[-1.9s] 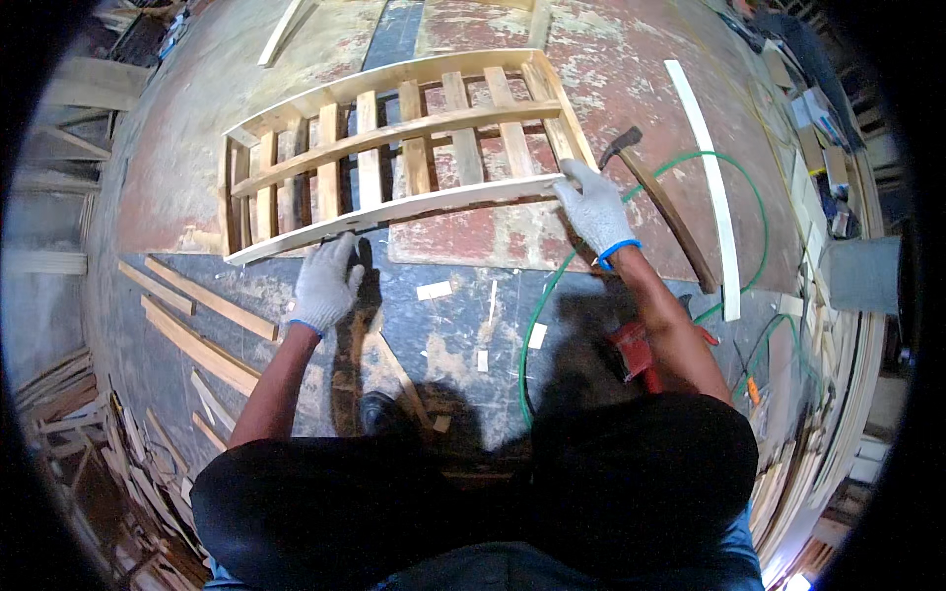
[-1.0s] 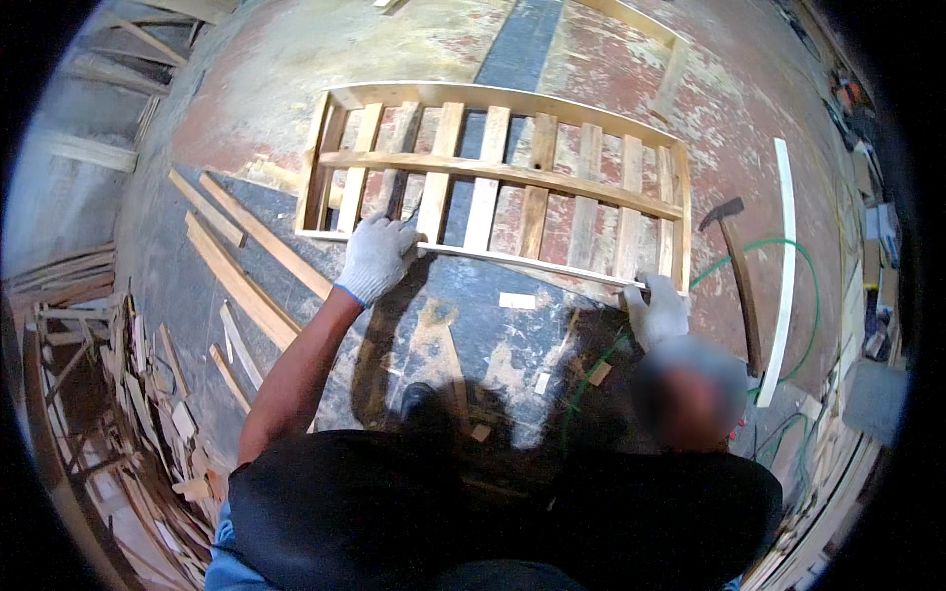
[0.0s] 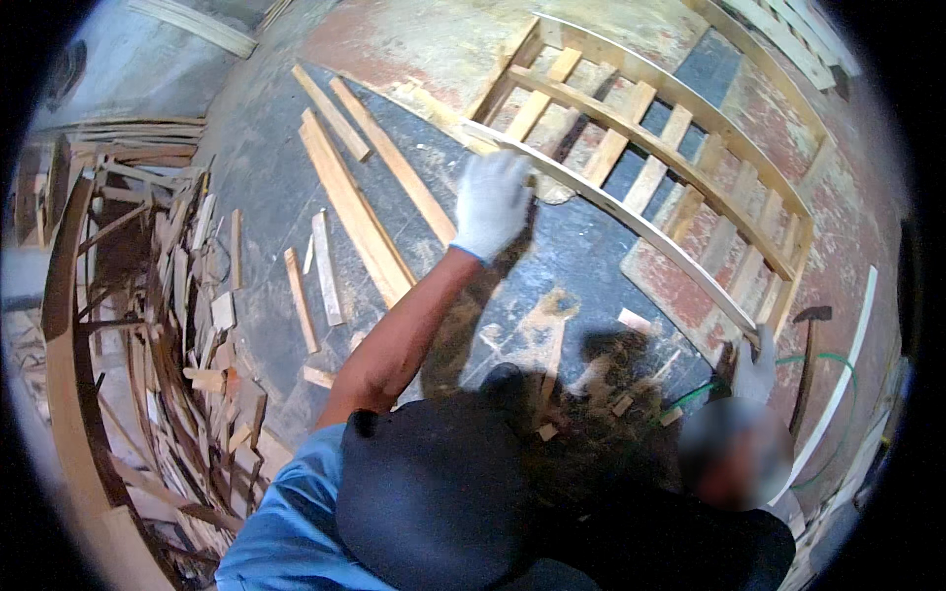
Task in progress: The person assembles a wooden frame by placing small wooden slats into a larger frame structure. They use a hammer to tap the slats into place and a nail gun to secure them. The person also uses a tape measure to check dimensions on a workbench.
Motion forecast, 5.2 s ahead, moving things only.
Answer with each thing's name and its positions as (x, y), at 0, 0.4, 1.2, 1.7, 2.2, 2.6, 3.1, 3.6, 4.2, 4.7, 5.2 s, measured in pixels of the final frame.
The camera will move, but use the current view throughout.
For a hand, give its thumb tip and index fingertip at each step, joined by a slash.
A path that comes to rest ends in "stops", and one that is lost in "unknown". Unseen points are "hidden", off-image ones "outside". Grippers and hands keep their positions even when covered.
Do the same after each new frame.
long wooden slat: (392, 158) (392, 158) (427, 213) (498, 255) (416, 207) stops
long wooden slat: (352, 211) (352, 211) (352, 211) (352, 211) (352, 211) (338, 216) (329, 224) (431, 242) (535, 268) (627, 192) (626, 193)
left hand: (529, 187)/(526, 167) (428, 184)/(402, 188) (477, 259)/(481, 259) (560, 322)/(565, 315) (385, 224)/(361, 222) (352, 247)/(356, 231) (335, 242)/(348, 235) (469, 258)/(487, 256) (620, 351)/(625, 325) (687, 259)/(693, 230) (679, 251)/(687, 218)
right hand: (745, 343)/(761, 327) (737, 345)/(758, 326) (697, 360)/(701, 351) (630, 378)/(623, 365) (631, 385)/(620, 384) (631, 387)/(619, 392) (635, 385)/(628, 384) (680, 354)/(681, 340) (699, 353)/(697, 359) (777, 293)/(781, 314) (764, 279)/(768, 289)

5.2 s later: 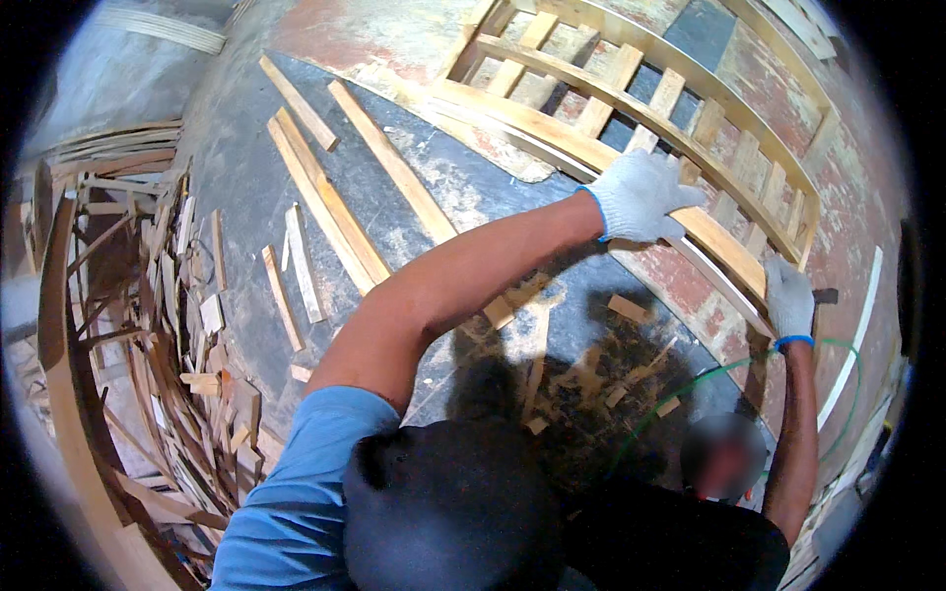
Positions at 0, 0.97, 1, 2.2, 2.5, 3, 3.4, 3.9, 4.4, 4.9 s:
long wooden slat: (618, 170) (796, 303) (797, 303) (804, 330) (802, 327) (799, 321) (801, 322) (732, 229) (668, 256) (565, 263)
wooden-handled claw hammer: (823, 297) (823, 297) (823, 297) (813, 346) (814, 384) (778, 377) (773, 373) (793, 379) (789, 380) (793, 387)
left hand: (678, 234)/(687, 197) (685, 261)/(715, 214) (685, 259)/(714, 212) (704, 272)/(729, 226) (704, 272)/(725, 224) (704, 268)/(722, 226) (708, 274)/(723, 232) (732, 242)/(702, 228) (708, 302)/(679, 292) (642, 329)/(626, 318)
right hand: (770, 262)/(775, 272) (725, 242)/(722, 251) (724, 243)/(721, 251) (784, 376)/(780, 383) (759, 423)/(748, 435) (721, 419)/(717, 435) (711, 418)/(706, 427) (760, 403)/(750, 402) (762, 401)/(751, 398) (724, 359)/(731, 343)

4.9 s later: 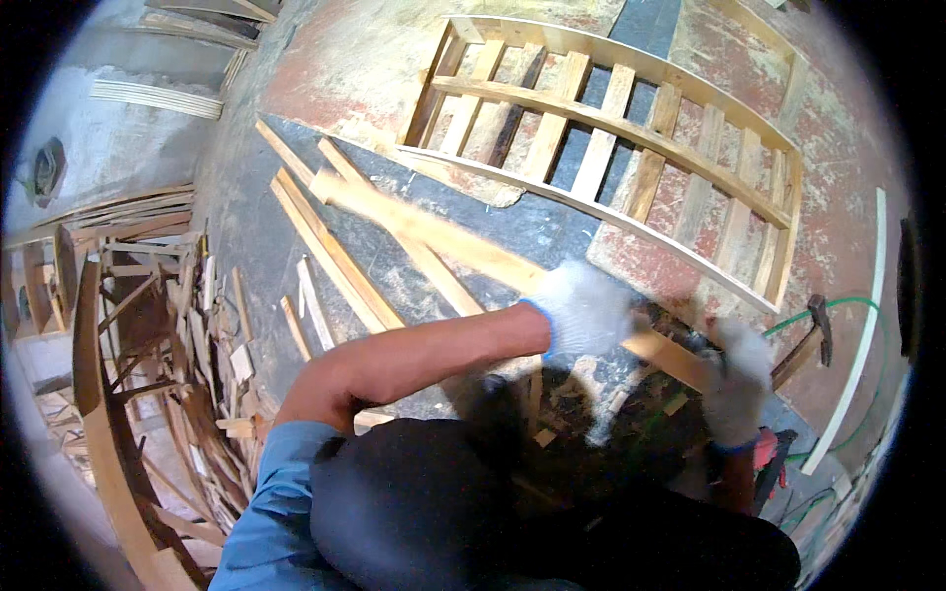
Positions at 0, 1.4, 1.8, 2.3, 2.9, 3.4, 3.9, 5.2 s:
slatted wooden frame: (613, 136) (571, 222) (572, 218) (586, 171) stops
long wooden slat: (525, 276) (616, 146) (617, 130) (628, 158) (624, 131) (630, 122) (636, 132) (638, 116)
left hand: (627, 330)/(613, 322) (600, 129)/(615, 142) (593, 116)/(607, 124) (576, 109)/(582, 115) (563, 87)/(565, 91) (566, 82)/(566, 85) (560, 85)/(575, 99) (437, 258)/(431, 253)
right hand: (721, 349)/(727, 332) (749, 254)/(750, 270) (740, 245)/(744, 256) (684, 331)/(701, 325) (689, 309)/(715, 314) (704, 294)/(724, 292) (687, 358)/(699, 337) (645, 372)/(639, 348)

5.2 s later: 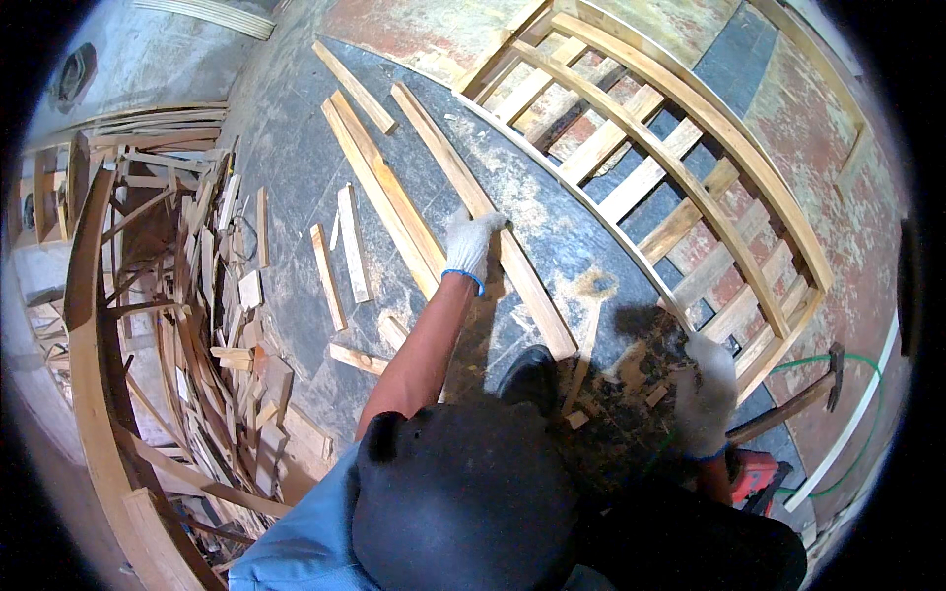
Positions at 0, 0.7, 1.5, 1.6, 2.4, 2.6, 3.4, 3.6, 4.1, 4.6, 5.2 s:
long wooden slat: (390, 185) (391, 195) (388, 203) (388, 207) (562, 196) (592, 170) (609, 202) (609, 197) (642, 242) (633, 244) (634, 247)
left hand: (499, 215)/(491, 209) (406, 225)/(390, 227) (409, 229)/(411, 228) (396, 234)/(404, 225) (591, 225)/(599, 217) (666, 275)/(667, 260) (685, 231)/(652, 236) (677, 225)/(647, 228) (671, 211)/(645, 208) (659, 205)/(628, 201) (660, 208)/(631, 210)
right hand: (693, 371)/(695, 346) (684, 375)/(687, 360) (684, 373)/(687, 361) (682, 373)/(686, 362) (729, 326)/(725, 313) (711, 323)/(709, 317) (725, 325)/(723, 332) (719, 323)/(717, 325) (800, 359)/(789, 350) (779, 364)/(767, 353) (789, 361)/(787, 356)

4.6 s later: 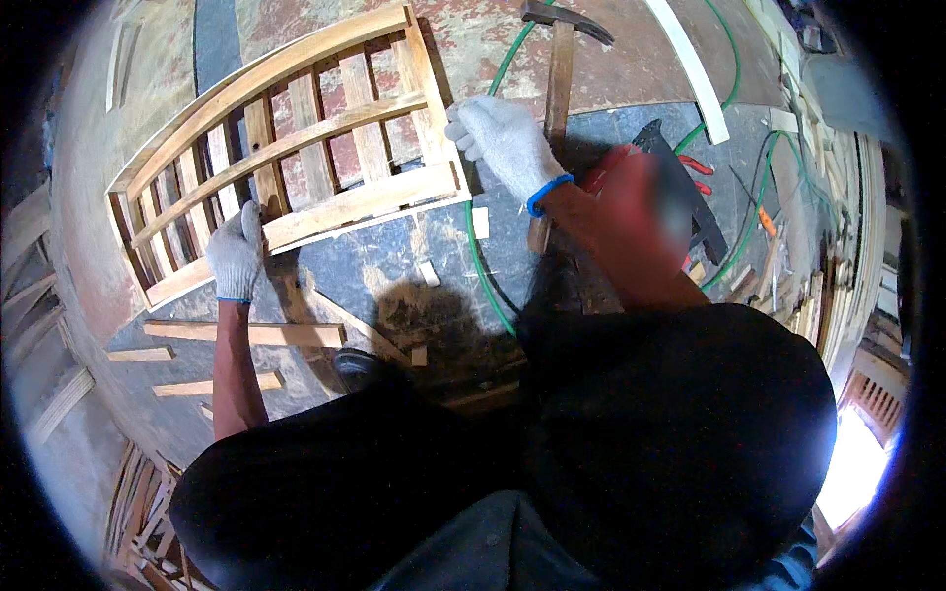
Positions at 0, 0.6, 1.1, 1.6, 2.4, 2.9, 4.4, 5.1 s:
long wooden slat: (251, 81) (251, 81) (249, 97) (252, 134) (249, 408) (449, 348) outside hidden
long wooden slat: (296, 226) (291, 233) (302, 289) (309, 257) hidden hidden hidden hidden
left hand: (252, 203)/(255, 219) (253, 205)/(258, 224) (291, 237)/(289, 262) (204, 242)/(222, 246) unknown
right hand: (461, 112)/(452, 120) (455, 100)/(458, 98) (376, 48)/(373, 18) (439, 83)/(452, 70) unknown

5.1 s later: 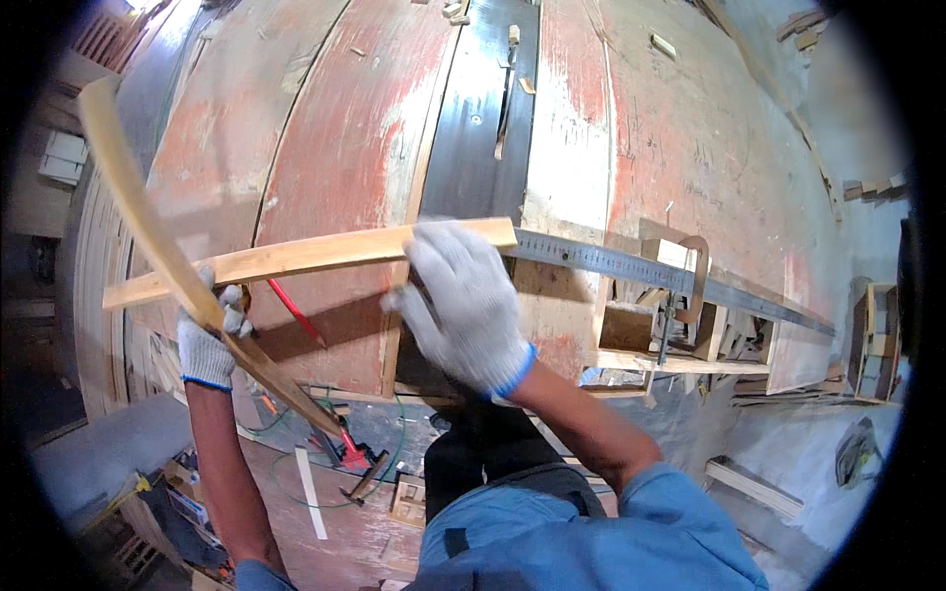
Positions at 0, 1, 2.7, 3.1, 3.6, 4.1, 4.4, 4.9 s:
long wooden slat: (310, 254) (349, 140) (370, 105) (375, 104) (375, 101) (375, 96) (362, 107) (328, 172)
long wooden slat: (185, 288) (276, 134) (277, 241) (277, 241) (277, 241) (277, 241) (277, 241) (277, 256)
left hand: (192, 285)/(209, 265) (214, 189)/(225, 212) (291, 112)/(303, 85) (291, 111)/(302, 85) (293, 105)/(303, 81) (299, 102)/(306, 77) (287, 119)/(295, 96) (246, 273)/(263, 228)
right hand: (406, 297)/(415, 244) (389, 149)/(401, 150) (402, 106)/(410, 111) (398, 101)/(412, 106) (404, 100)/(411, 103) (404, 93)/(417, 96) (399, 108)/(406, 113) (339, 293)/(346, 269)

